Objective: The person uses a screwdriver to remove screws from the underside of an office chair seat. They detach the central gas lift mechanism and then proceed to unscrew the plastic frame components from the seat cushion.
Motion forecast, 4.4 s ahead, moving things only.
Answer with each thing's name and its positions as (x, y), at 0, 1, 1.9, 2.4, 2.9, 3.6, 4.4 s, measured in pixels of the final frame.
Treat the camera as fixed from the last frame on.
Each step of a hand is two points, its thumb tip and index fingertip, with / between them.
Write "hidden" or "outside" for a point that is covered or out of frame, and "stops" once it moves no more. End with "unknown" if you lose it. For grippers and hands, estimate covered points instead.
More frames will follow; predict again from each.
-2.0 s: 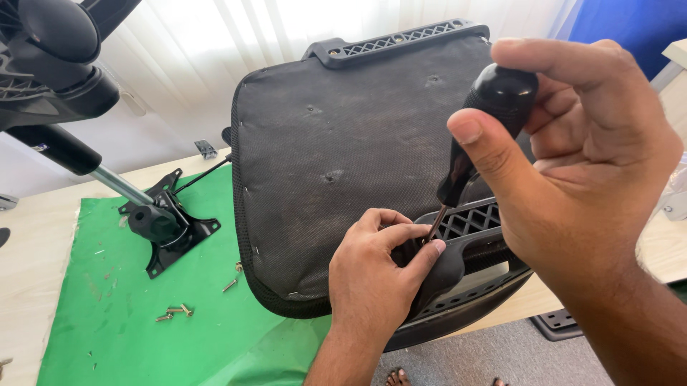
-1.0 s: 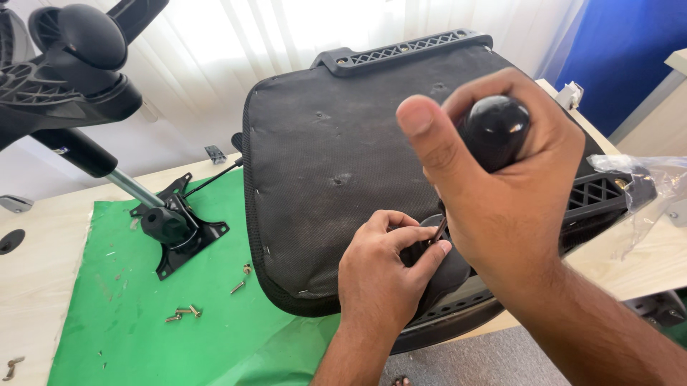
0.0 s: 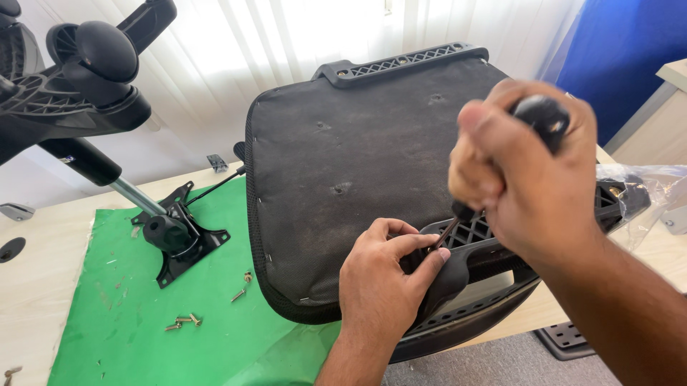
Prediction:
black-handled screwdriver: (488, 177) (479, 171) (462, 169) (468, 165) (468, 173) (474, 159) (459, 176)
right hand: (472, 120)/(485, 163) (493, 91)/(478, 157) (449, 144)/(474, 166) (461, 96)/(459, 113) (430, 121)/(451, 164) (460, 83)/(465, 104) (462, 135)/(511, 150)

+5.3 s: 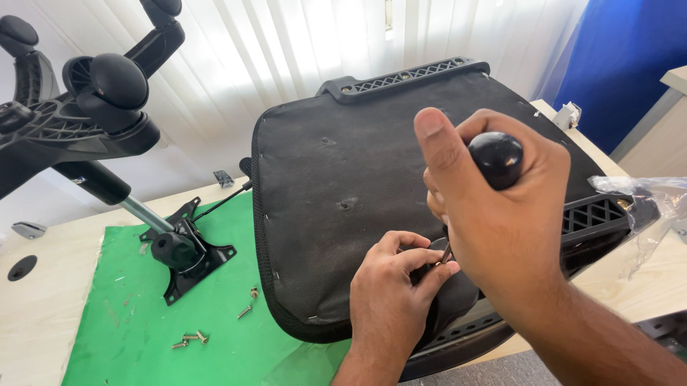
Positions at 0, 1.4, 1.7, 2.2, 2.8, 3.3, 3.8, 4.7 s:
black-handled screwdriver: (472, 202) (509, 180) (513, 180) (504, 165) (497, 174) (497, 175) (503, 172) (508, 173)
left hand: (456, 266)/(439, 258) (475, 281)/(436, 239) (473, 279)/(430, 235) (471, 277)/(430, 240) stops
right hand: (433, 125)/(446, 183) (535, 102)/(523, 127) (549, 119)/(526, 139) (561, 111)/(522, 115) (541, 116)/(524, 105) (541, 112)/(529, 107) (556, 115)/(531, 109) (559, 112)/(535, 110)

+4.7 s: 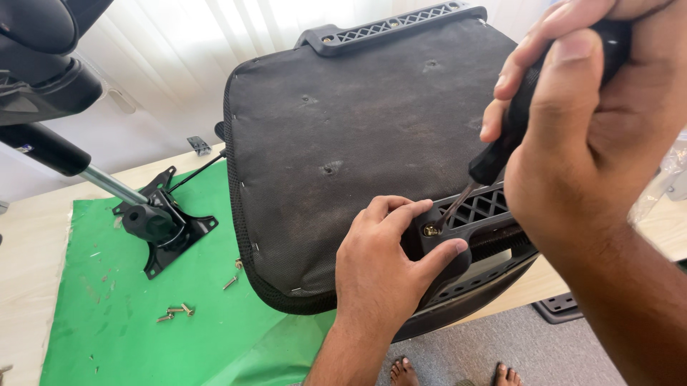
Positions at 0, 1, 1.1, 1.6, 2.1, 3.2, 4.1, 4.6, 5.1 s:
black-handled screwdriver: (515, 127) (512, 124) (512, 124) (500, 123) (481, 131) (463, 131) (462, 122) (476, 174) (486, 143)
left hand: (465, 247)/(424, 210) (465, 247)/(424, 210) (467, 246)/(423, 211) (465, 246)/(426, 214) (461, 241)/(427, 212) (446, 230)/(436, 222) (452, 231)/(429, 231) (458, 237)/(431, 237) (461, 238)/(428, 239)
right hand: (584, 45)/(552, 46) (581, 34)/(550, 41) (574, 41)/(550, 42) (548, 38)/(530, 49) (483, 15)/(473, 65) (439, 34)/(438, 58) (464, 1)/(439, 60) (457, 167)/(513, 184) (494, 39)/(463, 119)

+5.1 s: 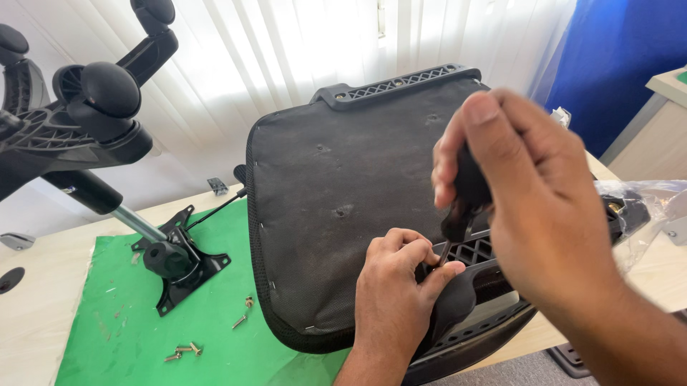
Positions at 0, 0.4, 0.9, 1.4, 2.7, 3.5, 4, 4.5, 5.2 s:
black-handled screwdriver: (470, 191) (464, 202) (488, 179) (530, 225) (428, 195) (463, 228) (472, 206) (471, 216) (531, 191)
brass screw: hidden (440, 272) hidden hidden hidden hidden (482, 282) (463, 280) (443, 278)
left hand: (462, 270)/(432, 270) (460, 271)/(443, 263) (460, 260)/(446, 256) (465, 263)/(449, 256) (443, 269)/(438, 263) (475, 253)/(474, 250) (518, 274)/(471, 238) (497, 245)/(479, 267) (506, 301)/(440, 217)
right hand: (471, 115)/(452, 171) (442, 192)/(498, 208) (462, 101)/(454, 137) (545, 259)/(571, 248) (431, 125)/(424, 145) (419, 233)/(470, 258) (422, 149)/(426, 164) (463, 138)/(449, 198) (597, 112)/(554, 162)

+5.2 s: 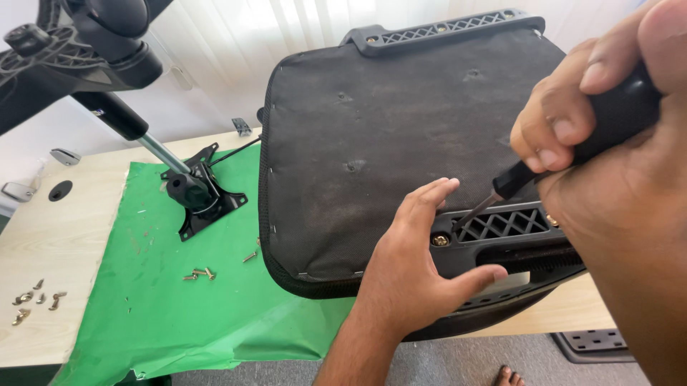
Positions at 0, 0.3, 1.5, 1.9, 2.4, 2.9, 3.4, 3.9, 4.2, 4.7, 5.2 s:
black-handled screwdriver: (558, 155) (552, 167) (513, 137) (511, 137) (513, 140) (509, 143) (505, 142) (501, 144) (498, 136) (502, 148) (465, 158)
left hand: (506, 275)/(452, 180) (489, 263)/(458, 197) (470, 240)/(459, 223) (469, 240)/(458, 224) (469, 240)/(458, 223) (469, 240)/(459, 227) (471, 242)/(460, 228) (470, 238)/(462, 231) (470, 240)/(461, 230) (469, 239)/(461, 226) (481, 245)/(466, 220)
right hand: (666, 60)/(595, 124) (671, 69)/(598, 129) (561, 77)/(552, 54) (546, 71)/(547, 51) (553, 77)/(556, 51) (532, 83)/(548, 60) (508, 72)/(537, 39) (488, 98)/(560, 45) (491, 96)/(556, 21) (473, 118)/(531, 37) (446, 155)/(466, 73)

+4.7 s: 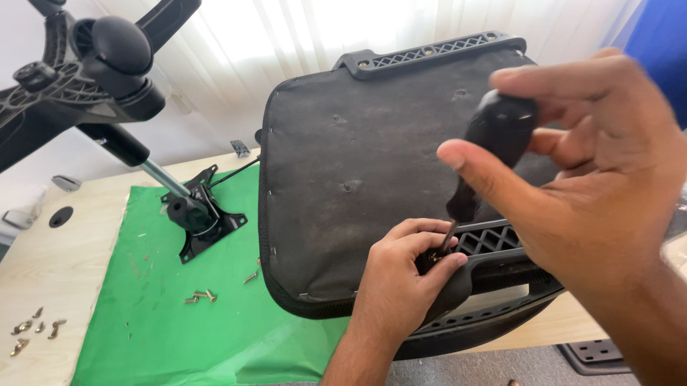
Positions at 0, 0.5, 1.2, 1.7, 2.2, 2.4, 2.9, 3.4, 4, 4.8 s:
black-handled screwdriver: (478, 174) (444, 184) (466, 169) (463, 164) (486, 167) (499, 177) (489, 160) (470, 168) (488, 166) (469, 170)
brass screw: (435, 258) (432, 260) (431, 261) hidden hidden hidden (433, 253) (418, 257) (425, 253) (420, 258)
left hand: (461, 256)/(453, 243) (472, 262)/(458, 237) (461, 262)/(453, 233) (455, 237)/(460, 224) (460, 237)/(465, 225) (460, 239)/(462, 223) (450, 281)/(439, 236) stops
right hand: (449, 146)/(494, 74) (426, 181)/(439, 106) (449, 132)/(490, 77) (464, 145)/(474, 86) (460, 119)/(474, 120) (488, 90)/(498, 150) (476, 67)/(484, 111) (460, 69)/(470, 112) (489, 61)/(498, 121) (445, 85)/(461, 127)

